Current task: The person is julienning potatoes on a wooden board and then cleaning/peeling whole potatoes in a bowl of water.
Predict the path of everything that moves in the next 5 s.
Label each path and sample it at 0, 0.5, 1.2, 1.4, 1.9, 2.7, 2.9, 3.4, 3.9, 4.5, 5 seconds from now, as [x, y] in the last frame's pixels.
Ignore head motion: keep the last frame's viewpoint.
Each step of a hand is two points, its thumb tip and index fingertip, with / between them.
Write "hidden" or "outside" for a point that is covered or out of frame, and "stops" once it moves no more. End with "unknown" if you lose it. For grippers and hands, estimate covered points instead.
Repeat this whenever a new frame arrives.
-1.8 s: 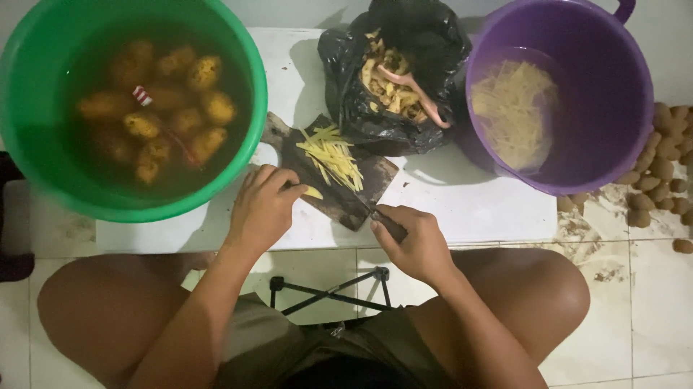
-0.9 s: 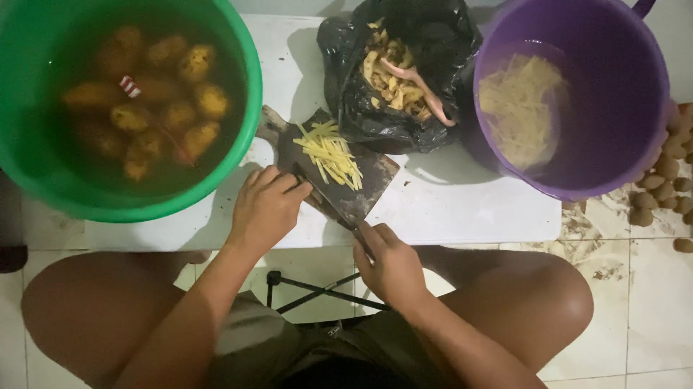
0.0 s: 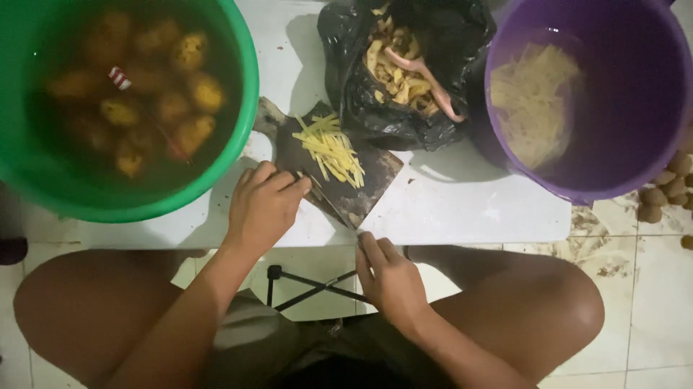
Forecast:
right hand: [359, 253]/[360, 238] [357, 249]/[358, 228] [361, 254]/[361, 235] [372, 253]/[375, 234] [357, 252]/[357, 232] [370, 255]/[372, 234] [361, 253]/[359, 234] [357, 248]/[358, 229] [373, 255]/[375, 238] [360, 252]/[358, 235] [368, 256]/[370, 239]

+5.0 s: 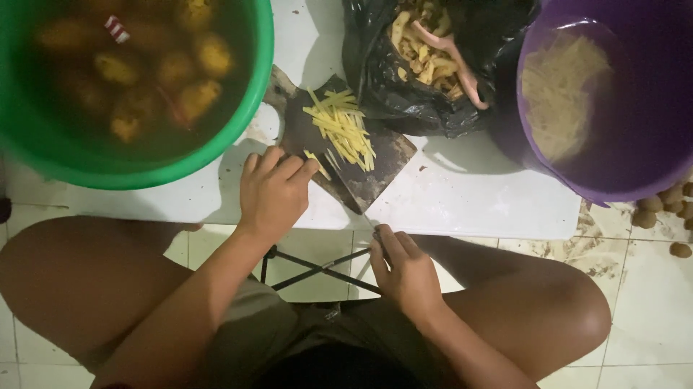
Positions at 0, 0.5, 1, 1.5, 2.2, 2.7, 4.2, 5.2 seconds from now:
kitchen knife: [357, 204] [348, 201] [345, 200] [349, 202] [347, 200] [350, 203] [348, 202] [349, 171]
right hand: [374, 245]/[377, 227] [365, 240]/[367, 224] [362, 237]/[365, 219] [366, 240]/[368, 222] [363, 239]/[365, 221] [369, 240]/[370, 222] [366, 240]/[369, 221] [367, 206]/[371, 192]

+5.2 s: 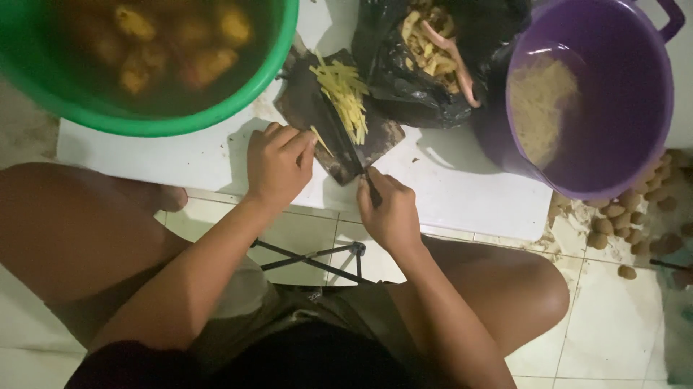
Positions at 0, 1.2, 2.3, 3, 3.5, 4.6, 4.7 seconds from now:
kitchen knife: [351, 150] [338, 167] [334, 170] [340, 172] [355, 153] [355, 143] [358, 145]
small potato slice: [322, 142] [317, 134] [318, 136] [312, 126] hidden hidden hidden
left hand: [313, 139]/[314, 140] [310, 135]/[312, 139] [308, 137]/[311, 139] [302, 138]/[302, 136] [299, 127]/[298, 116] [351, 139]/[341, 110] [347, 133]/[338, 102]
right hand: [365, 184]/[368, 173] [351, 202]/[354, 189] [344, 203]/[348, 191] [353, 209]/[359, 197] [369, 195]/[377, 175] [370, 176]/[379, 159] [372, 178]/[383, 159]

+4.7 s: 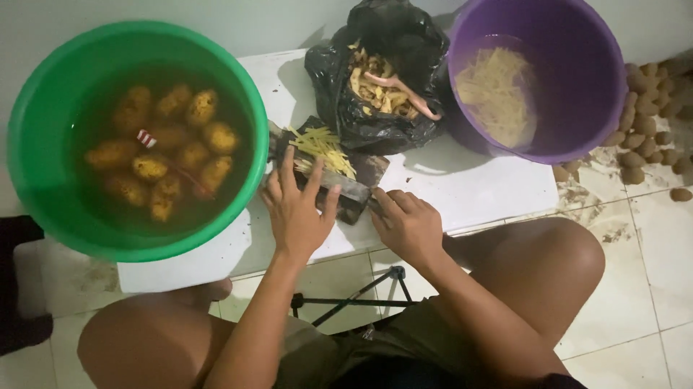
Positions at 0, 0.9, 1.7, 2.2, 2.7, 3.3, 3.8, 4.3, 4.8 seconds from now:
kitchen knife: [351, 189] [356, 197] [400, 187] [399, 189] [400, 185] [452, 183] [456, 181] [474, 189] [474, 189]
dark wooden cutting board: [334, 171] [334, 171] [334, 171] [334, 171] [334, 171] [332, 172] [338, 183] [341, 191] [343, 196]
pile of julienned potato strips: [323, 151] [323, 151] [323, 151] [323, 151] [323, 151] [323, 151] [328, 171] [334, 183] [332, 188]
left hand: [336, 186]/[321, 163] [345, 197]/[328, 182] [312, 162]/[319, 159] [313, 152]/[316, 153] [306, 152]/[309, 149] [303, 149]/[301, 121] [295, 194]/[293, 146] [290, 229]/[290, 187] [281, 222]/[284, 187]
right hand: [374, 211]/[376, 193] [378, 218]/[378, 198] [417, 210]/[420, 186] [416, 211]/[419, 189] [419, 207]/[425, 187] [470, 211]/[470, 193] [480, 205]/[483, 191] [405, 200]/[404, 185] [302, 140]/[306, 146]

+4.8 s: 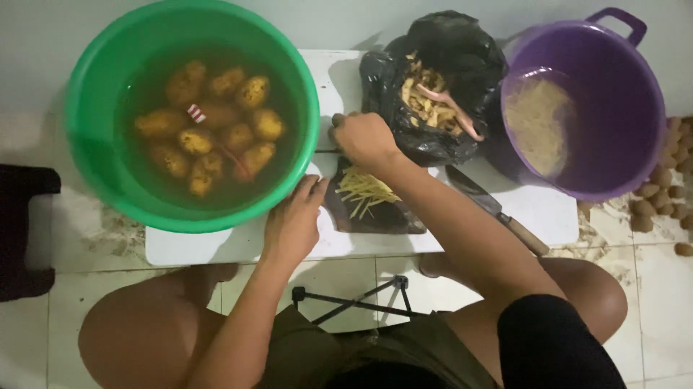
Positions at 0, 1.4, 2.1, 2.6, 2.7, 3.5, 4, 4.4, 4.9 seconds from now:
kitchen knife: [496, 210] [496, 210] [496, 210] [496, 210] [496, 210] [496, 210] [496, 210] [496, 210] [544, 209]
dark wooden cutting board: [374, 199] [374, 214] [582, 118] [605, 111] [599, 107] [579, 97] [600, 66] [584, 69] [574, 82]
pile of julienned potato strips: [366, 189] [359, 209] [574, 100] [607, 84] [590, 90] [580, 90] [606, 53] [589, 51] [580, 63]
left hand: [315, 215]/[325, 181] [326, 256]/[320, 220] [534, 103]/[535, 93] [590, 63]/[584, 58] [579, 61]/[575, 61] [541, 66]/[544, 72] [541, 30]/[539, 28] [525, 41]/[519, 37] [512, 54]/[526, 36]
right hand: [348, 139]/[351, 145] [444, 197]/[441, 193] [658, 125]/[642, 114] [625, 104]/[635, 77] [619, 111]/[609, 101] [592, 144]/[585, 150] outside/[685, 144] [576, 241]/[610, 212] [560, 265]/[551, 237]

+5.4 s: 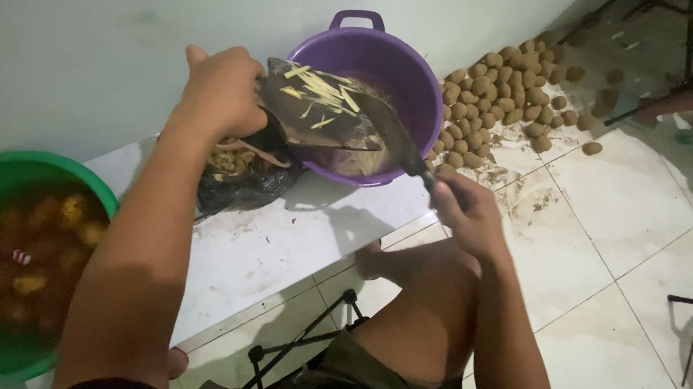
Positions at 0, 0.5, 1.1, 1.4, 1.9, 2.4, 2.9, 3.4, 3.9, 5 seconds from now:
kitchen knife: [405, 151] [377, 143] [382, 128] [376, 139] [400, 121] [387, 125] [359, 108] [378, 104] [384, 126] [411, 117]
dark wooden cutting board: [318, 106] [328, 119] [321, 105] [313, 100] [310, 97] [296, 90] [298, 99] [295, 97] [300, 84] [258, 102]
pile of julienned potato strips: [323, 90] [341, 96] [338, 101] [347, 88] [349, 87] [327, 67] hidden hidden hidden hidden
left hand: [241, 107]/[246, 110] [258, 107]/[272, 101] [240, 97]/[251, 98] [231, 93]/[241, 85] [226, 87]/[234, 88] [216, 88]/[235, 55] [222, 91]/[244, 56] [221, 94]/[243, 55] [232, 88]/[235, 76] [169, 144]/[186, 111]
right hand: [437, 184]/[425, 193] [405, 163]/[403, 165] [409, 155]/[401, 156] [405, 163]/[404, 169] [422, 149]/[419, 152] [412, 150]/[414, 154] [387, 129]/[387, 143] [408, 131]/[402, 133] [410, 151]/[414, 154] [419, 133]/[431, 132]

